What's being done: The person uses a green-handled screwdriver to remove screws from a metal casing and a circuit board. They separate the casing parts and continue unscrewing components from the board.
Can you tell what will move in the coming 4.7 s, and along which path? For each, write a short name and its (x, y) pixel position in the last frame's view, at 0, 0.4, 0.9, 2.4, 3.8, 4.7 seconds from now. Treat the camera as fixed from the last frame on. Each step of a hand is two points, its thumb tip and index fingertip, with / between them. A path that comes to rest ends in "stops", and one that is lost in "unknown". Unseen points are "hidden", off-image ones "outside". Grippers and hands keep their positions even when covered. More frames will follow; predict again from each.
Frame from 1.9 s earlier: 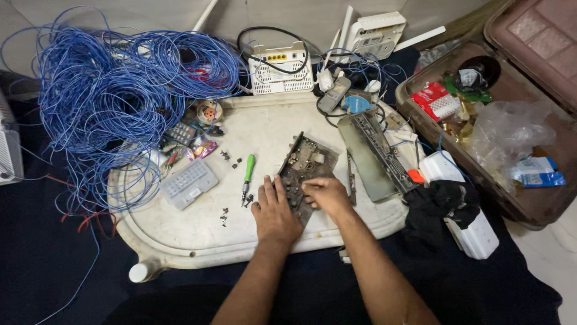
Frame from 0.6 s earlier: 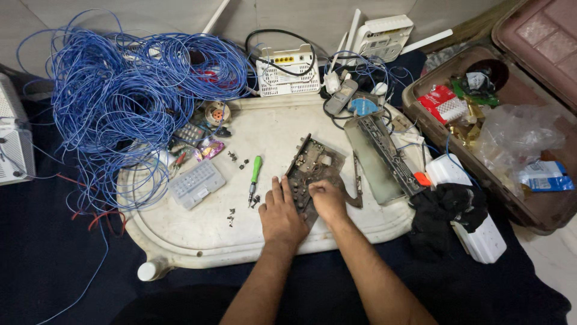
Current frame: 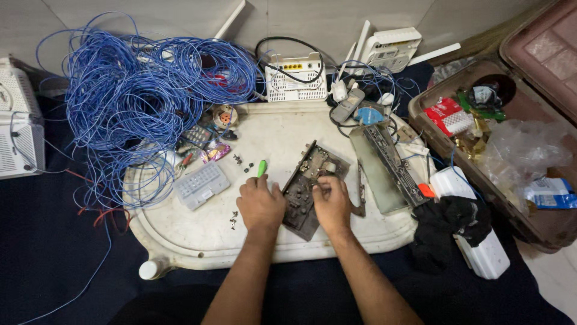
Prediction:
green-handled screwdriver: (261, 173) (274, 183) (274, 164) (253, 193) (276, 203) (276, 198)
clear plastic screwdriver bit case: (201, 185) (201, 185) (201, 185) (230, 191) (244, 194) (244, 194)
left hand: (276, 186)/(264, 177) (274, 192)/(267, 181) (272, 175)/(269, 167) (209, 190)/(211, 178) (274, 206)/(272, 204) (278, 199)/(280, 195)
right hand: (316, 187)/(321, 180) (298, 196)/(300, 189) (306, 190)/(309, 184) (253, 190)/(245, 189) (296, 191)/(290, 188) (295, 190)/(288, 193)

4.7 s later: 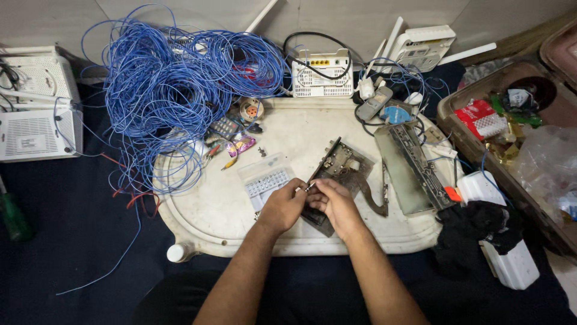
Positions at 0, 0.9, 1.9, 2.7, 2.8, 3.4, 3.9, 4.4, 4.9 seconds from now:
green-handled screwdriver: (301, 190) (230, 168) hidden hidden hidden hidden (264, 232) hidden hidden
clear plastic screwdriver bit case: (269, 184) (269, 184) (253, 188) (271, 182) stops
left hand: (304, 190)/(305, 187) (236, 172)/(225, 165) (244, 193)/(232, 185) (310, 221)/(302, 211) (312, 221)/(304, 211) (303, 221)/(301, 221) (301, 211)/(297, 211) (295, 200)/(287, 198) (293, 201)/(286, 198)
right hand: (320, 183)/(313, 185) (286, 182)/(286, 178) (257, 178)/(253, 173) (356, 193)/(354, 187) (356, 198)/(353, 191) (343, 191)/(343, 184) (329, 192)/(329, 183) (313, 169)/(311, 162) (353, 173)/(354, 167)

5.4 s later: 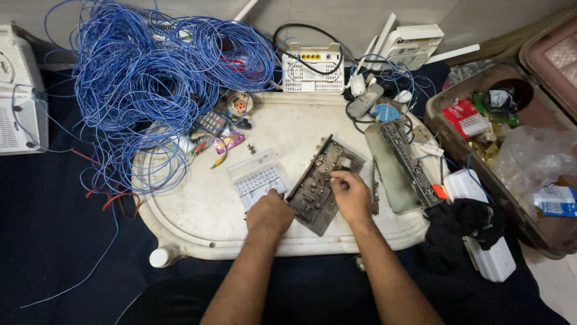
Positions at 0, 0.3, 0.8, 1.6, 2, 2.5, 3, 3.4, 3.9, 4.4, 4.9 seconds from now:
green-handled screwdriver: hidden hidden hidden hidden (309, 180) (327, 204) (319, 193) (318, 194) (315, 193) (318, 195) (329, 195)
left hand: (285, 202)/(275, 200) (284, 203)/(275, 200) (284, 204)/(276, 201) (288, 184)/(283, 190) (312, 180)/(308, 180) (313, 183)/(311, 174) (317, 187)/(315, 186) (318, 188)/(318, 189) (307, 178)/(308, 179) (308, 176)/(316, 181) (308, 182)/(308, 183)
right hand: (333, 180)/(334, 174) (338, 180)/(337, 174) (320, 176)/(319, 168) (310, 188)/(307, 180) (303, 217)/(297, 212) (330, 190)/(321, 202) (319, 197)/(314, 191) (321, 197)/(315, 197) (323, 193)/(312, 201) (326, 189)/(313, 204) (326, 194)/(324, 188)

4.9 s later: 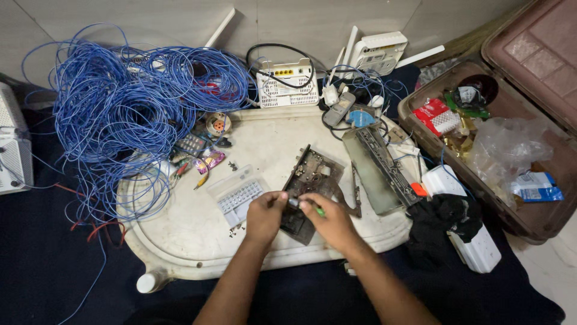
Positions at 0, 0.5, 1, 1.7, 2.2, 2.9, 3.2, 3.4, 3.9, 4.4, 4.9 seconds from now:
green-handled screwdriver: (307, 206) (300, 206) (326, 203) (318, 215) (335, 196) (316, 202) (317, 205) (318, 203) (323, 201) stops
left hand: (285, 195)/(287, 196) (290, 199)/(288, 194) (269, 219)/(268, 209) (279, 220)/(270, 196) (281, 220)/(276, 192) (297, 226)/(295, 200) (300, 232)/(290, 196) (299, 235)/(289, 196) (298, 233)/(289, 196) (295, 230)/(288, 197) (302, 231)/(287, 201)
right hand: (302, 205)/(301, 199) (309, 209)/(299, 204) (324, 204)/(328, 209) (312, 219)/(315, 212) (328, 199)/(330, 198) (306, 204)/(314, 201) (306, 210)/(310, 202) (306, 210)/(311, 201) (313, 205)/(312, 199) (313, 203)/(313, 200) (316, 192)/(318, 199)

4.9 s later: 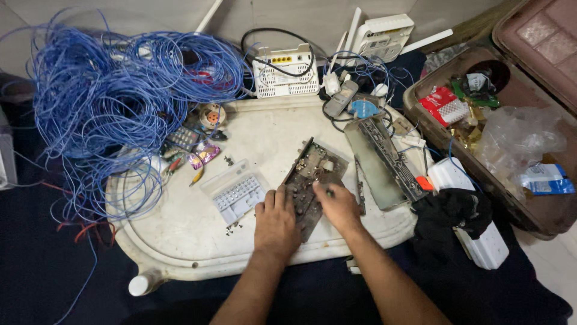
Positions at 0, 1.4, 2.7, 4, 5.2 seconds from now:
green-handled screwdriver: (325, 190) (292, 207) (311, 194) (294, 204) (294, 199)
clear plastic screwdriver bit case: (238, 196) (240, 192) (242, 186) (241, 180) (240, 179)
left hand: (302, 226)/(287, 195) (238, 193)/(235, 186) (243, 193)/(241, 190) (243, 183)/(235, 180) (249, 169)/(243, 170)
right hand: (317, 185)/(319, 192) (285, 210)/(286, 196) (305, 194)/(305, 183) (290, 206)/(288, 194) (289, 201)/(288, 190)

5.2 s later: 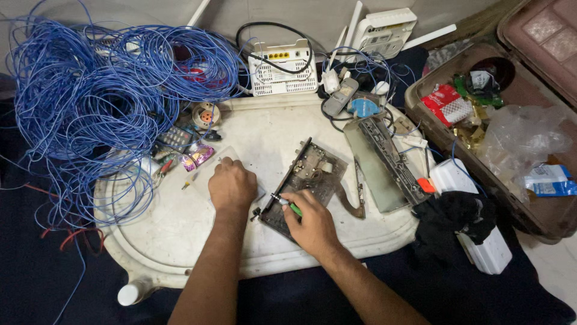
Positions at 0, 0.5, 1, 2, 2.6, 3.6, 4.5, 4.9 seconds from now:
green-handled screwdriver: (290, 205) (303, 195) (322, 194) (310, 209) (276, 190) (291, 193) stops
small metal screwdriver bit: hidden (264, 177) (291, 190) hidden hidden (301, 189) stops
left hand: (244, 171)/(238, 172) (263, 174)/(259, 178) (283, 186)/(285, 195) (313, 212)/(304, 190) (269, 193)/(267, 184) (291, 196)/(292, 199) (295, 200)/(293, 194) (296, 199)/(293, 192)
right hand: (285, 206)/(283, 195) (296, 197)/(293, 185) (303, 194)/(303, 188) (322, 175)/(308, 178) (295, 203)/(289, 196) (307, 187)/(305, 181) (304, 190)/(302, 184) (308, 185)/(304, 182)

